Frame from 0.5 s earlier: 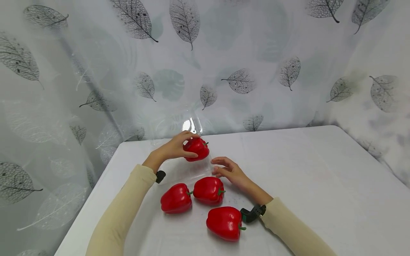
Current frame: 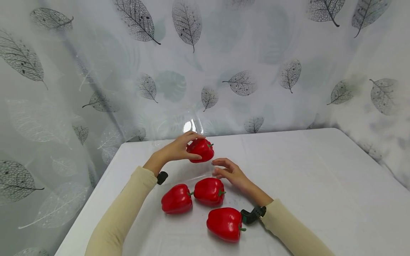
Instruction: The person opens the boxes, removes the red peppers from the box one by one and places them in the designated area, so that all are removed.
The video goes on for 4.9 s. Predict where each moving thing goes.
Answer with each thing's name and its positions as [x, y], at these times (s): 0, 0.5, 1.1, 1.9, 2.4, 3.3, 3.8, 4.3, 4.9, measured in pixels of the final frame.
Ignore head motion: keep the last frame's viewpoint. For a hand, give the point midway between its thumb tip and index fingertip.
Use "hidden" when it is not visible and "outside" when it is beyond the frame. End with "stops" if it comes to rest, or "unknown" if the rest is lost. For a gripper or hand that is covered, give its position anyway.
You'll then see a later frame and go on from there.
red bell pepper: [200, 150] [200, 151] [199, 155] [205, 165] [204, 174] [202, 189] [199, 201] [195, 210] [194, 217]
left hand: [204, 149] [204, 150] [203, 154] [209, 165] [208, 173] [206, 189] [203, 200] [199, 210] [198, 218]

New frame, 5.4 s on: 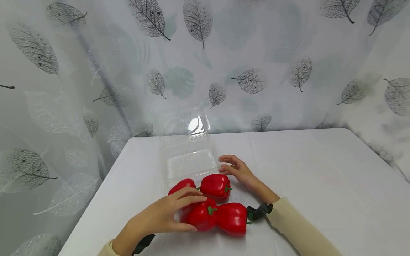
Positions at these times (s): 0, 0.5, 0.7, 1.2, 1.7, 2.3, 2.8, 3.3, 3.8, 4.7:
red bell pepper: [199, 215] [197, 217] [195, 219] [195, 224] stops
left hand: [202, 218] [199, 219] [199, 221] [199, 226] [200, 226] [200, 225] [201, 226] [200, 226] [198, 222] [197, 202]

